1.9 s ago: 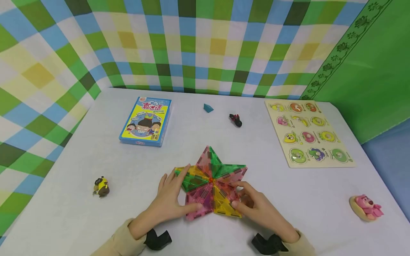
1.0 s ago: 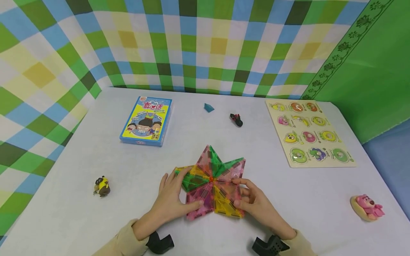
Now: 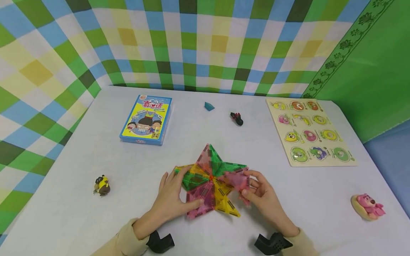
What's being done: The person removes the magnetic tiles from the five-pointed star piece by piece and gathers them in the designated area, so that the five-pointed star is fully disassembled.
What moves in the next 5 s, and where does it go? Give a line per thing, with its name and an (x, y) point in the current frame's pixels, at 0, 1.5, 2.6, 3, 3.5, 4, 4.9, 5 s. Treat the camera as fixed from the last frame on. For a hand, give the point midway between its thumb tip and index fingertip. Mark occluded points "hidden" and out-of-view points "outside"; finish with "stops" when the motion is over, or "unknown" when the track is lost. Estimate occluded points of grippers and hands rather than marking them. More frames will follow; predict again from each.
pink triangular magnetic tile: (239, 183) (271, 156) stops
long yellow triangular magnetic tile: (223, 201) (221, 196) (257, 152) (250, 155) stops
yellow equilateral magnetic tile: hidden hidden (220, 192) (220, 192) (220, 192) (219, 193) (227, 192) (239, 187)
right hand: (247, 182) (223, 213) (260, 159) (255, 158) (225, 178) (217, 192) (234, 192) (248, 182)

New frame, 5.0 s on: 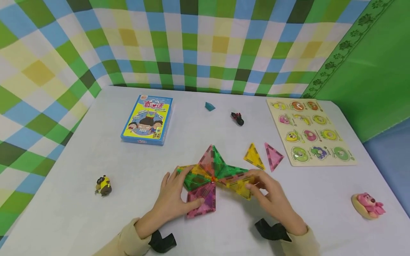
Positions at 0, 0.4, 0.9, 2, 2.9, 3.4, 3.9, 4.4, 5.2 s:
yellow equilateral magnetic tile: (242, 187) (295, 180) hidden (296, 182) stops
pink triangular magnetic tile: (208, 201) (208, 201) (208, 201) (207, 202) (270, 188) stops
pink triangular magnetic tile: (195, 193) (195, 193) (195, 193) (195, 193) (195, 193) (195, 193) (196, 202) (196, 202) (235, 144)
long yellow triangular magnetic tile: (197, 170) (197, 170) (197, 170) (197, 170) (197, 170) (197, 170) (195, 174) (193, 172) (190, 175)
left hand: (201, 183) (202, 183) (199, 185) (196, 185) (196, 186) (196, 185) (192, 181) (189, 179) (188, 181)
right hand: (250, 181) (307, 174) (287, 171) (212, 202) (274, 175) (224, 186) (196, 211) (199, 209) (237, 151)

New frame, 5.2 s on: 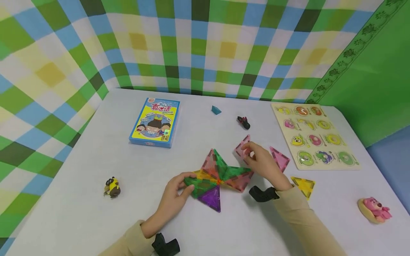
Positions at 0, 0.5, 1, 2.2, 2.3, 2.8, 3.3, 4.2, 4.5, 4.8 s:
purple triangular magnetic tile: (212, 198) (212, 198) (209, 202) (334, 207) (334, 207) (327, 199) (329, 204) stops
green triangular magnetic tile: (201, 186) (199, 187) (198, 189) (200, 188) (200, 188) (198, 189) (200, 189) (207, 211) (204, 199) (207, 160)
green, pink and yellow magnetic tile cluster: (238, 177) (238, 177) (238, 177) (238, 177) (238, 177) (238, 177) (235, 179) (236, 181) (239, 182) (241, 186)
left hand: (198, 183) (196, 183) (196, 182) (198, 181) (198, 181) (196, 178) (200, 188) (207, 204) (202, 192) (206, 155)
right hand: (246, 153) (242, 161) (212, 208) (341, 211) (342, 212) (326, 198) (229, 187) (224, 186) (226, 186) (227, 188)

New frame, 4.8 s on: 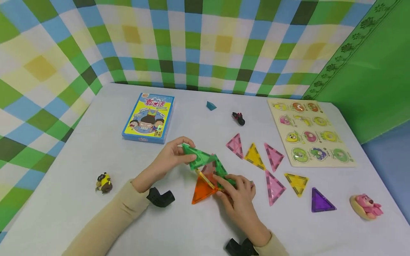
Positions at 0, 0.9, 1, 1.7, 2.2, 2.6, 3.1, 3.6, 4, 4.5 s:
green triangular magnetic tile: (198, 157) (211, 140) stops
long yellow triangular magnetic tile: (205, 178) (205, 178) (205, 178) (205, 185) (205, 183) (210, 184) (209, 185) (206, 185) (199, 158) (192, 151)
left hand: (198, 152) (202, 169) (199, 186) (193, 184) (193, 179) (198, 184) (196, 184) (194, 180) (189, 159) (185, 155)

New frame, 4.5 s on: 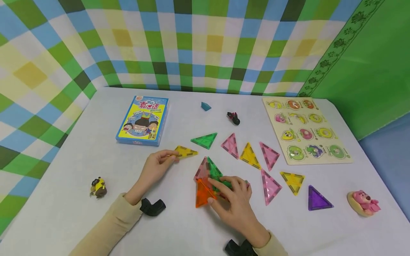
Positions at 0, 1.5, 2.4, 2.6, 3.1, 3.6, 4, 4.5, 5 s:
orange triangular magnetic tile: (204, 193) (188, 180) (151, 156) (150, 160) stops
pink triangular magnetic tile: (202, 171) (202, 171) (202, 171) (202, 171) (199, 179) (191, 194) (190, 195) (187, 189) (160, 183)
green triangular magnetic tile: (214, 170) (214, 170) (214, 170) (214, 170) (211, 174) (201, 184) (200, 185) stops
orange triangular magnetic tile: hidden hidden (207, 185) (207, 185) (205, 190) (199, 202) stops
green, pink and yellow magnetic tile cluster: (226, 185) (226, 185) (226, 185) (226, 185) (224, 190) (217, 198) stops
left hand: (179, 156) (188, 181) (147, 161) (146, 164) (189, 181) (196, 195) (195, 197) (192, 192) (165, 185)
right hand: (211, 190) (212, 189) (213, 189) (213, 189) (213, 193) (205, 205) stops

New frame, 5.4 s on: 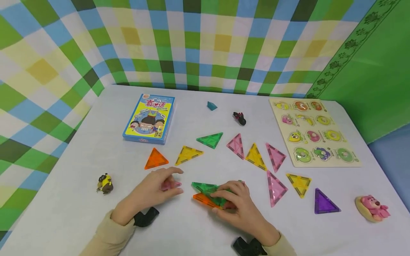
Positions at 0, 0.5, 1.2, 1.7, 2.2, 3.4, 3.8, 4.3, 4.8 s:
green triangular magnetic tile: (205, 188) (206, 183) (204, 183) (205, 177) stops
orange triangular magnetic tile: (204, 200) (204, 200) (204, 200) (204, 200) (205, 207) (206, 199) (196, 205) (187, 212) (192, 207)
left hand: (185, 184) (211, 197) (205, 189) (202, 179) (210, 197) (205, 200) (192, 207) (188, 213) (218, 209)
right hand: (214, 205) (214, 206) (215, 209) (214, 214) (214, 213) (216, 206) (220, 207) (221, 208) (224, 211)

